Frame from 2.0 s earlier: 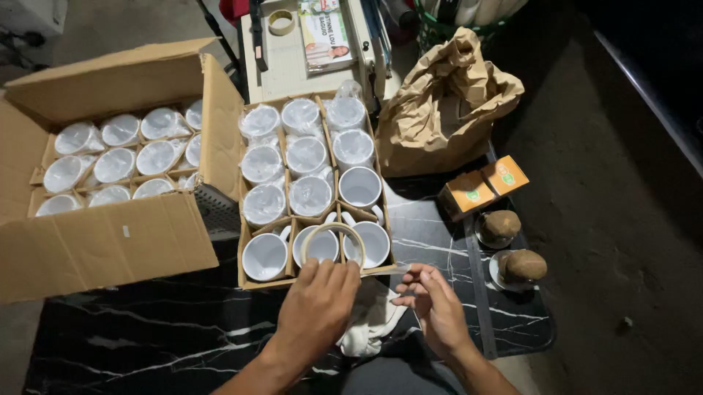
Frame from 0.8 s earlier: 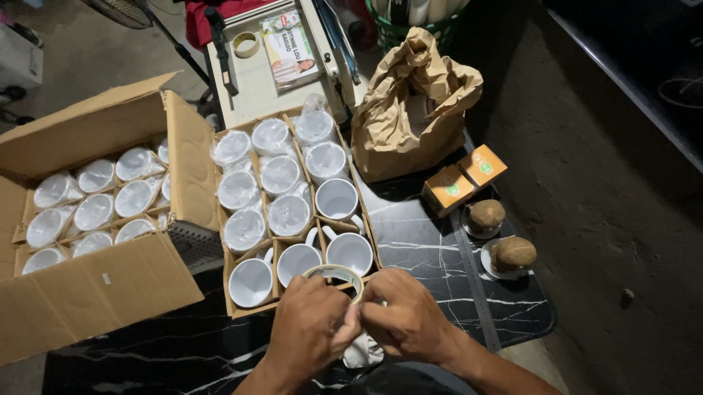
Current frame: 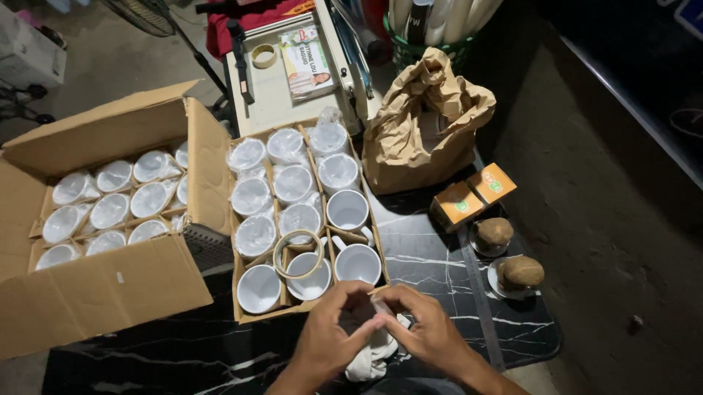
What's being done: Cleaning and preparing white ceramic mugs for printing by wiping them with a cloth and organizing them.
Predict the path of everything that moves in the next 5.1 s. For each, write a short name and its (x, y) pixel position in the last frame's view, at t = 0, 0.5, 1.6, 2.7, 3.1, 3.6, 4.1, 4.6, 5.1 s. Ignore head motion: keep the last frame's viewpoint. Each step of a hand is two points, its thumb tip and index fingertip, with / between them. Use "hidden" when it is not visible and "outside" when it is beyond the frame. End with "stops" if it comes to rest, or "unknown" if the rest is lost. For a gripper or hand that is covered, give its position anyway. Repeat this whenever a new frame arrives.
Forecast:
left hand: (383, 322)/(369, 288) (371, 299)/(363, 278) (337, 180)/(336, 171) (327, 107)/(335, 117) (331, 111)/(340, 128) (343, 124)/(338, 131) (341, 122)/(337, 133) (341, 121)/(338, 130) (344, 115)/(340, 126)
right hand: (378, 320)/(379, 299) (372, 329)/(377, 268) (387, 189)/(389, 179) (345, 115)/(347, 124) (352, 121)/(351, 129) (360, 125)/(361, 133) (354, 144)/(359, 163) (362, 152)/(354, 143) (382, 167)/(362, 165)

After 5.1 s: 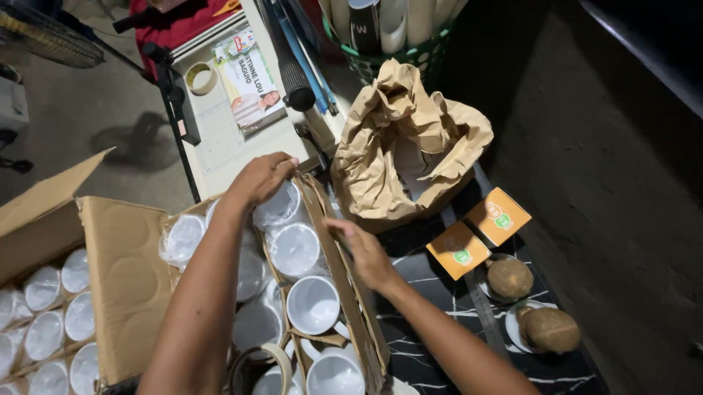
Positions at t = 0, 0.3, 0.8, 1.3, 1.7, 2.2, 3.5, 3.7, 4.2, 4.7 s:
roll of clear tape: (260, 372) (260, 372) (260, 372) (260, 372) (265, 390) outside outside outside outside (427, 346)
left hand: (295, 161)/(295, 169) (263, 204)/(256, 181) outside outside outside outside outside outside outside outside
right hand: (349, 227)/(327, 221) (402, 295)/(393, 287) (424, 353)/(415, 343) (423, 390)/(413, 379) outside outside outside/(438, 384) outside/(433, 384) (437, 394)/(426, 378) (437, 334)/(443, 324)

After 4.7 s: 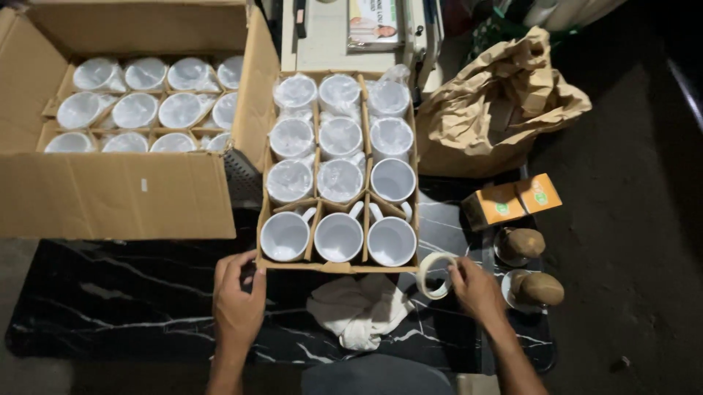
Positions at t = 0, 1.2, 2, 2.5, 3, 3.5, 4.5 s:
roll of clear tape: (437, 275) (439, 291) (444, 295) (435, 296) (444, 274) (420, 280) (420, 280)
left hand: (261, 267)/(255, 254) (341, 190)/(340, 171) (409, 94)/(420, 94) (405, 91)/(412, 90) (441, 138)/(451, 117) (329, 280)/(321, 257) (331, 275)/(324, 249)
right hand: (451, 268)/(455, 265) (455, 282)/(456, 285) (460, 286)/(463, 286) (453, 285)/(454, 287) (458, 267)/(458, 266) (448, 221)/(452, 213) (331, 186)/(336, 183)

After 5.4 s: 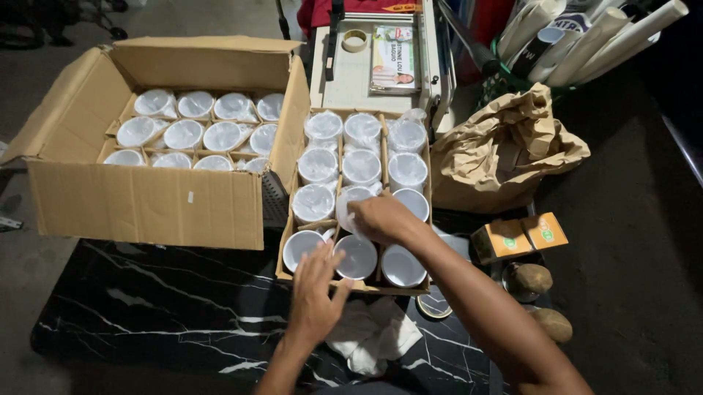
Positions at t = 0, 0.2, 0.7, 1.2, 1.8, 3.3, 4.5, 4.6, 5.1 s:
white ceramic mug: (354, 205) (352, 207) (359, 205) (357, 202) (360, 198) (488, 282) (320, 319) (327, 321) (343, 312)
white wiping cloth: (373, 335) (373, 335) (373, 335) (373, 335) (373, 335) (373, 335) (380, 337) (385, 333) (443, 309)
clear plastic mug wrapper: (350, 206) (350, 210) (380, 189) (367, 192) (357, 192) hidden (364, 212) stops
left hand: (350, 279)/(340, 249) (346, 236)/(336, 207) (352, 238)/(336, 199) (346, 242)/(332, 198) (332, 228)/(320, 197) (372, 202)/(373, 190) (277, 306)/(311, 291) (278, 309)/(308, 296) (300, 291)/(334, 271)
right hand: (358, 221)/(356, 216) (358, 221)/(352, 213) (409, 179)/(405, 151) (345, 224)/(352, 224) (364, 201)/(369, 200) (539, 289)/(517, 270) (369, 353)/(369, 326) (367, 361)/(370, 336) (460, 347)/(468, 287)

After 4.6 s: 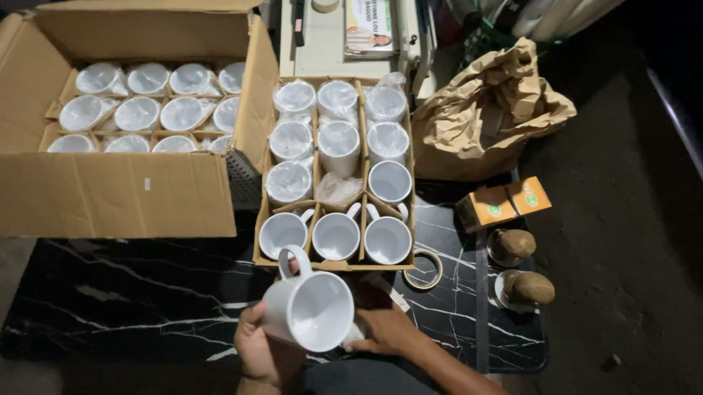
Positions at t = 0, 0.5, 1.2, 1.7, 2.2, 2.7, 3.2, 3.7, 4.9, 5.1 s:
white ceramic mug: (311, 311) (327, 302) (374, 309) (378, 308) (398, 317) (360, 256) (379, 297) (388, 298) (344, 162) (350, 166)
white wiping cloth: (373, 307) (431, 284) (423, 294) (417, 323) (447, 276) (394, 289) (412, 228) (381, 242) (443, 294) (441, 297)
left hand: (259, 303)/(289, 286) (278, 284)/(314, 259) (360, 306)/(357, 263) (356, 306)/(361, 262) (328, 308)/(367, 296) (376, 295)/(337, 252) (338, 295)/(359, 252) (387, 340)/(370, 284) (341, 185)/(336, 162) (349, 190)/(345, 170)
right hand: (356, 340)/(358, 315) (449, 326)/(454, 266) (370, 368)/(364, 291) (371, 358)/(367, 304) (444, 333)/(419, 271) (388, 289)/(392, 283) (437, 256)/(391, 254) (420, 279)/(395, 263) (451, 325)/(453, 300) (448, 328)/(448, 302)

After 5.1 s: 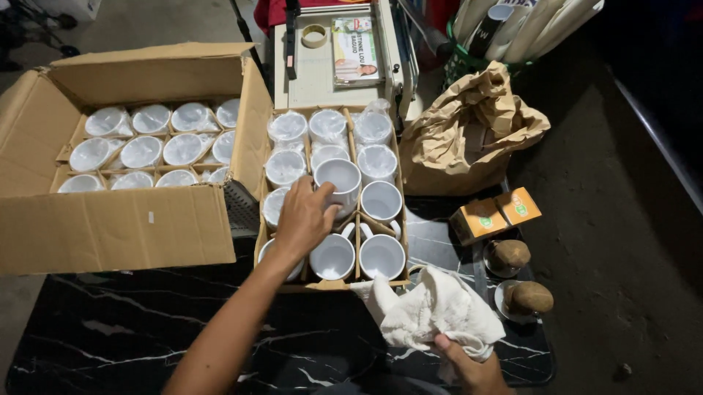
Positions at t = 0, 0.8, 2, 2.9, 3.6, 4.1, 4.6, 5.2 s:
white ceramic mug: (337, 187) (340, 192) (334, 193) (336, 208) (339, 210) (333, 202) stops
white wiping cloth: (435, 311) (417, 326) (424, 329) (430, 332) (457, 314) (488, 255) (417, 220) (377, 251)
left hand: (337, 209)/(332, 191) (330, 205)/(330, 194) (305, 177)/(314, 176) (326, 239)/(331, 193) (331, 226)/(354, 187) (359, 227)/(346, 192) (299, 222)/(294, 216) (298, 213)/(291, 218)
right hand: (443, 340)/(442, 315) (420, 353)/(427, 312) (426, 355)/(433, 313) (430, 354)/(434, 310) (460, 337)/(460, 312) (509, 266)/(486, 267) (412, 258)/(403, 232) (404, 296)/(374, 267)

